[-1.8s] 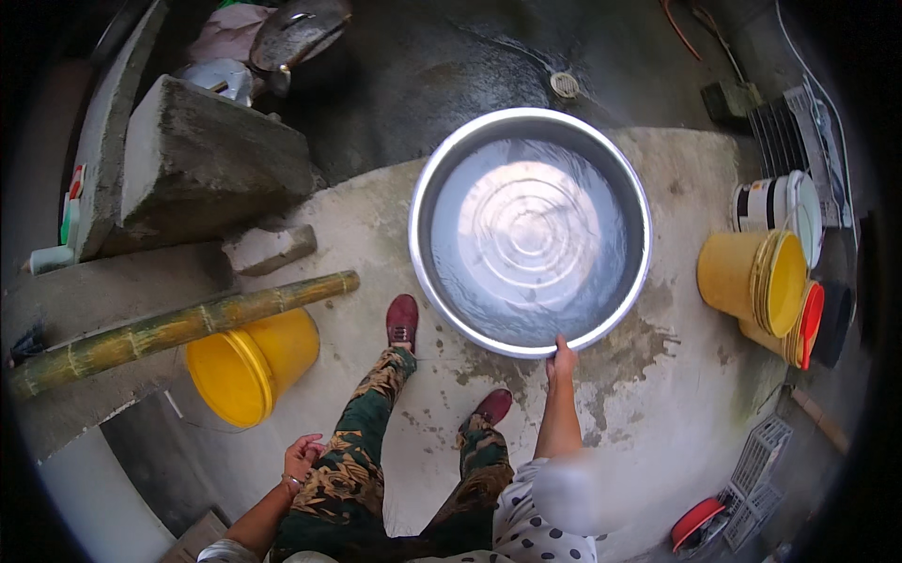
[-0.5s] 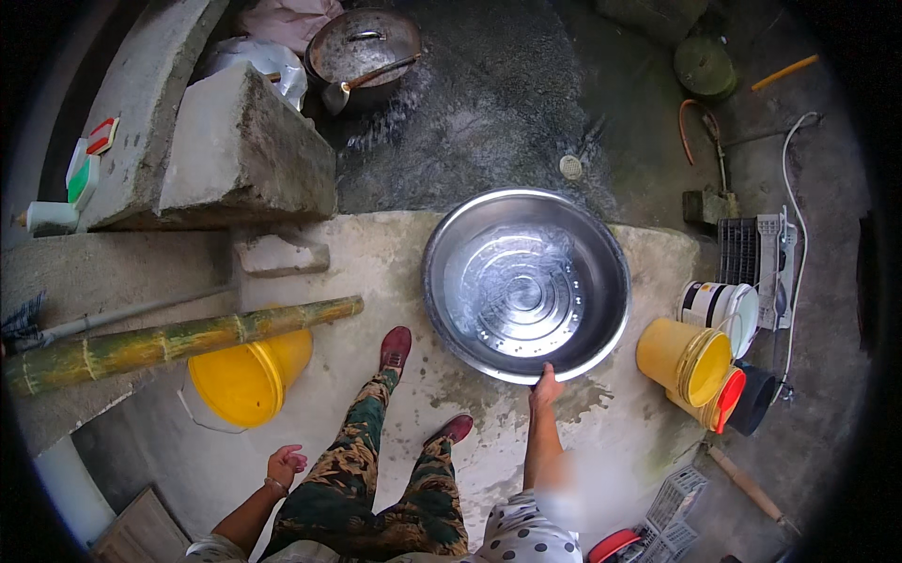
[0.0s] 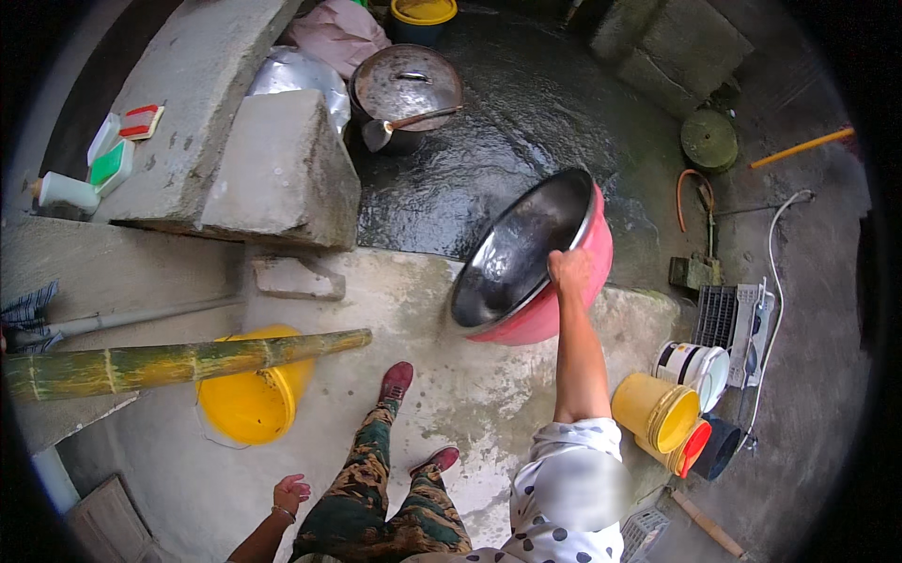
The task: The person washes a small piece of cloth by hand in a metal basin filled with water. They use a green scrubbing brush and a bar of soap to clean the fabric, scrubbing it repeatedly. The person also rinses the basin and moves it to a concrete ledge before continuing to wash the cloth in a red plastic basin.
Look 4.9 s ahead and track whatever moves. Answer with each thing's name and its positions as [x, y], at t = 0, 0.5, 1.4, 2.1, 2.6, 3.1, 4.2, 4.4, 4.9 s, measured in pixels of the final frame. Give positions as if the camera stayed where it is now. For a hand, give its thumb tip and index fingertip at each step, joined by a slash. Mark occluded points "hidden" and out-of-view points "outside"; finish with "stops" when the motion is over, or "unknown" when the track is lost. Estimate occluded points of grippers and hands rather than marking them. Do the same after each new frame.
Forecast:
large steel basin nested in pink plastic basin: [531, 258] [480, 221] [545, 500] outside outside outside outside stops
left hand: [299, 484]/[302, 476] [302, 480]/[303, 472] [260, 421]/[266, 413] [471, 462]/[477, 457] [604, 501]/[604, 498] [610, 536]/[609, 534] outside outside outside
right hand: [563, 258]/[583, 258] [458, 218]/[464, 220] [530, 519]/[539, 518] outside outside outside outside stops

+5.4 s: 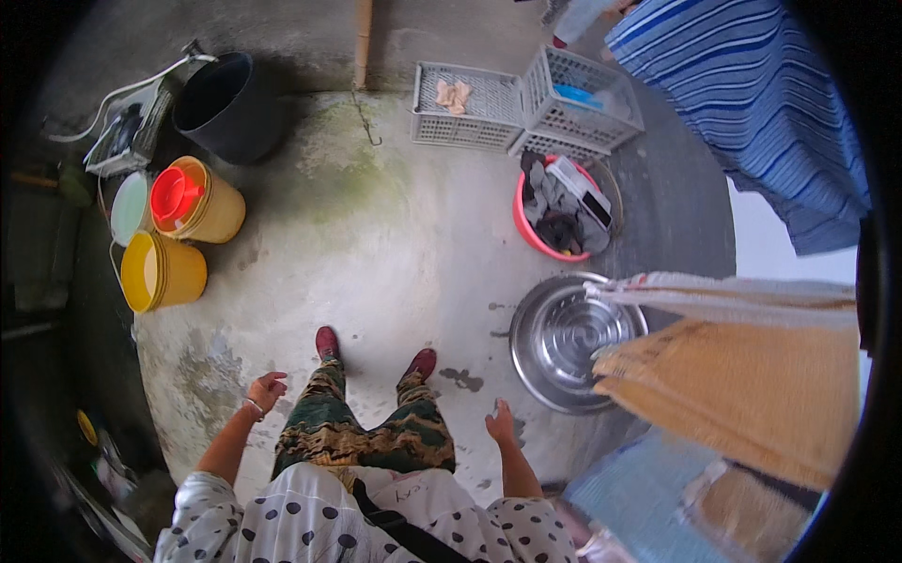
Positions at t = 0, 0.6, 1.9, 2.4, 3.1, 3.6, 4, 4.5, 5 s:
small beige cloth: [452, 96] [452, 96] [446, 95] [320, 143] [202, 346] [150, 375] [144, 437] outside outside
left hand: [280, 386]/[284, 377] [221, 363]/[223, 353] [294, 223]/[295, 223] [302, 187]/[303, 192] [206, 351]/[204, 344] [165, 417]/[159, 418] [221, 497]/[224, 496] outside outside
right hand: [489, 414]/[503, 397] [431, 330]/[440, 314] [447, 108]/[451, 105] [343, 142]/[343, 147] [192, 340]/[196, 333] [140, 372]/[136, 364] [130, 440]/[136, 436] outside outside

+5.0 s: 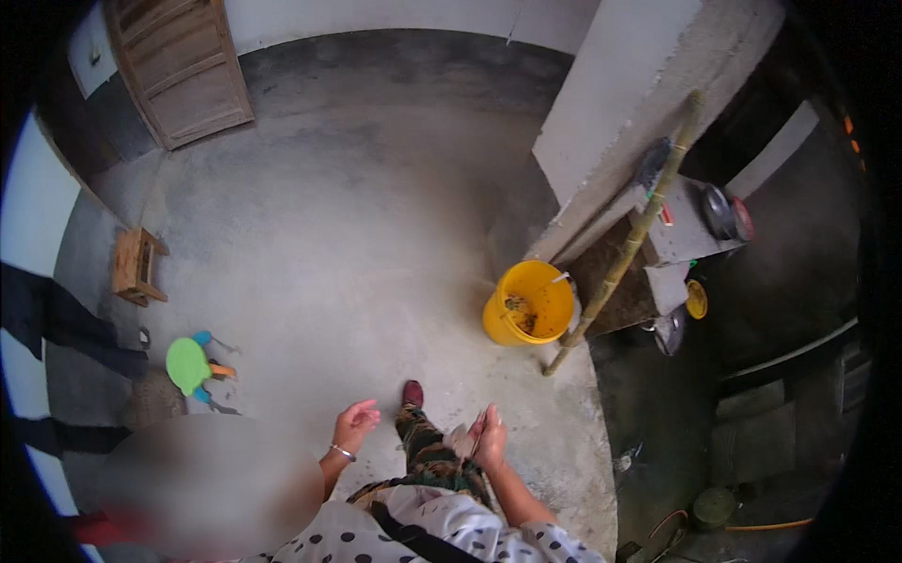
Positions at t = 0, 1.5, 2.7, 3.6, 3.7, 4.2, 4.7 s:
small beige cloth: [467, 438] [477, 97] [584, 94] [645, 133] [653, 142] [687, 168] [737, 201]
left hand: [370, 418]/[372, 405] [486, 78]/[489, 84] [587, 84]/[590, 88] [648, 123]/[652, 130] [656, 132]/[660, 138] [692, 158]/[694, 164] [737, 190]/[741, 193]
right hand: [493, 404]/[483, 418] [492, 86]/[488, 89] [592, 85]/[595, 87] [680, 159]/[678, 170] [691, 176]/[685, 189] [700, 193]/[694, 203] [689, 191]/[688, 197]

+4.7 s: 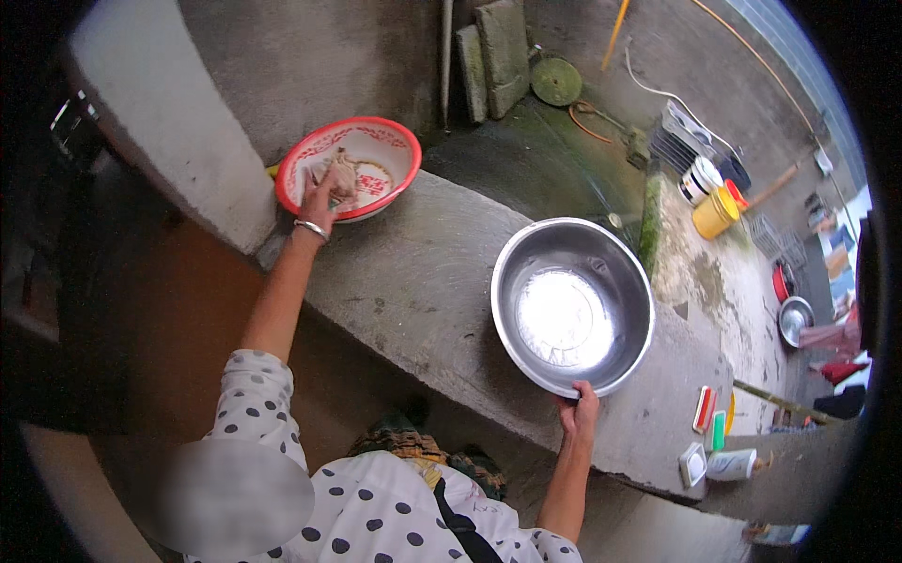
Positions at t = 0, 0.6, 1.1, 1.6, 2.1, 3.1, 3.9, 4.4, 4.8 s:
small beige cloth: [335, 179] [363, 179] [363, 179] hidden hidden hidden hidden hidden hidden
smaller steel basin: [572, 307] [614, 410] outside outside outside [778, 519] [814, 399] [815, 338] [807, 293]
left hand: [349, 191]/[336, 168] [466, 333]/[471, 314] [589, 523]/[599, 518] outside outside [776, 490]/[775, 487] [790, 405]/[786, 402] [811, 337]/[797, 339] [804, 308]/[799, 310]
right hand: [576, 384]/[574, 375] [567, 489]/[569, 480] outside outside outside [758, 540]/[755, 535] [807, 422]/[803, 418] [812, 361]/[808, 359] [810, 317]/[806, 315]

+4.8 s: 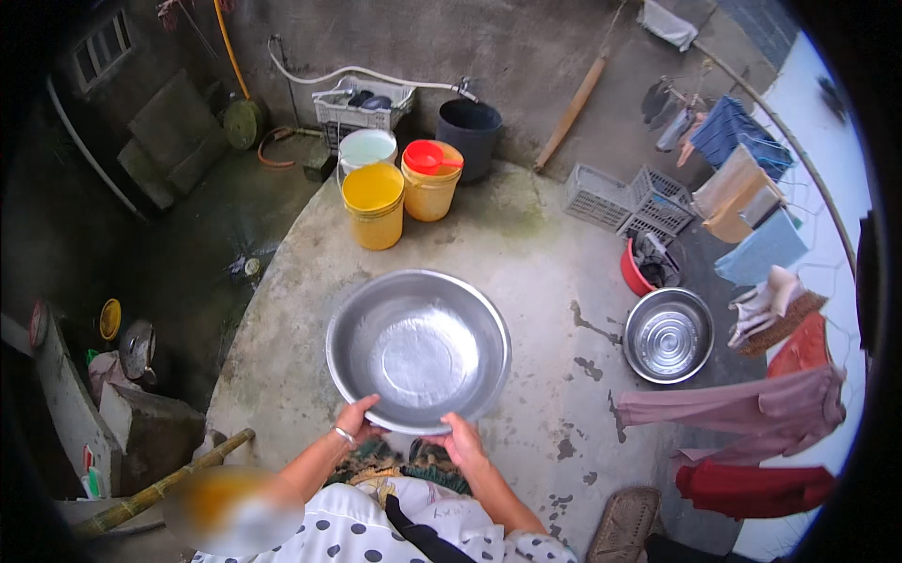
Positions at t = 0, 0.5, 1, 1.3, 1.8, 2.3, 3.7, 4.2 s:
smaller steel basin: [419, 350] [418, 219] [438, 159] [421, 163] [403, 180] [416, 192] [437, 200] [437, 201]
red plastic water scoop: [424, 156] [424, 156] [424, 156] [424, 156] [424, 153] [423, 160] [458, 144] [453, 123]
left hand: [374, 401]/[382, 399] [383, 270]/[387, 272] [425, 198]/[430, 202] [427, 189]/[430, 193] [424, 193]/[425, 195] [449, 194]/[450, 198] [464, 200]/[464, 208] [466, 203]/[465, 210]
right hand: [442, 419]/[436, 409] [447, 253]/[440, 256] [481, 174]/[478, 175] [479, 159]/[476, 164] [451, 167]/[452, 157] [450, 171]/[447, 169] [470, 155]/[470, 156] [472, 135]/[472, 136]

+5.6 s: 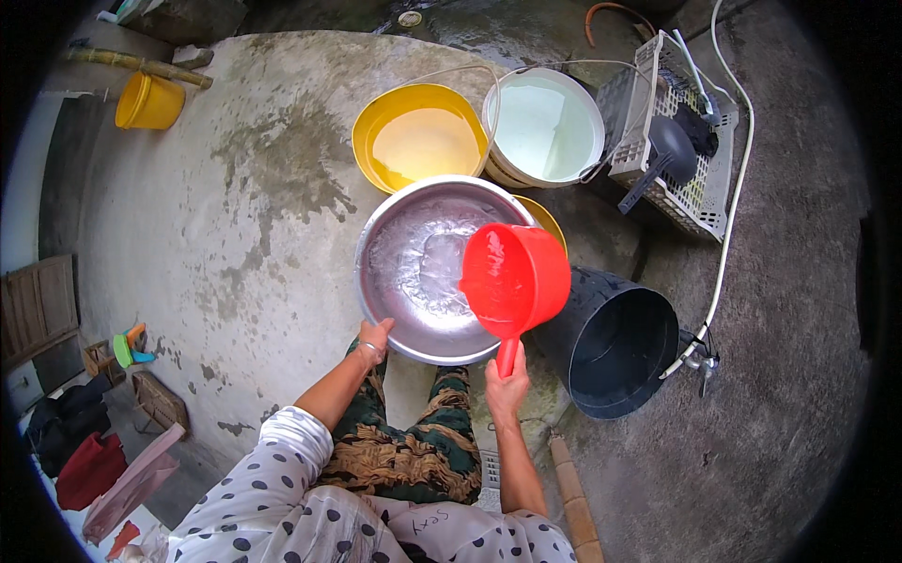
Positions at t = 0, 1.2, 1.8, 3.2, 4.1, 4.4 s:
smaller steel basin: [444, 270] [430, 266] [418, 269] [446, 268] [453, 272] [454, 272]
red plastic water scoop: [513, 280] [603, 348] [594, 313] [567, 289] [566, 135] [533, 139]
left hand: [391, 320]/[390, 317] [378, 318]/[377, 313] [374, 320]/[371, 314] [387, 317]/[386, 315] [394, 321]/[392, 314] [396, 323]/[397, 321]
right hand: [494, 361]/[517, 339] [584, 374]/[585, 374] [576, 329]/[574, 331] [538, 376]/[565, 352] [549, 206]/[564, 190] [590, 192]/[582, 197]

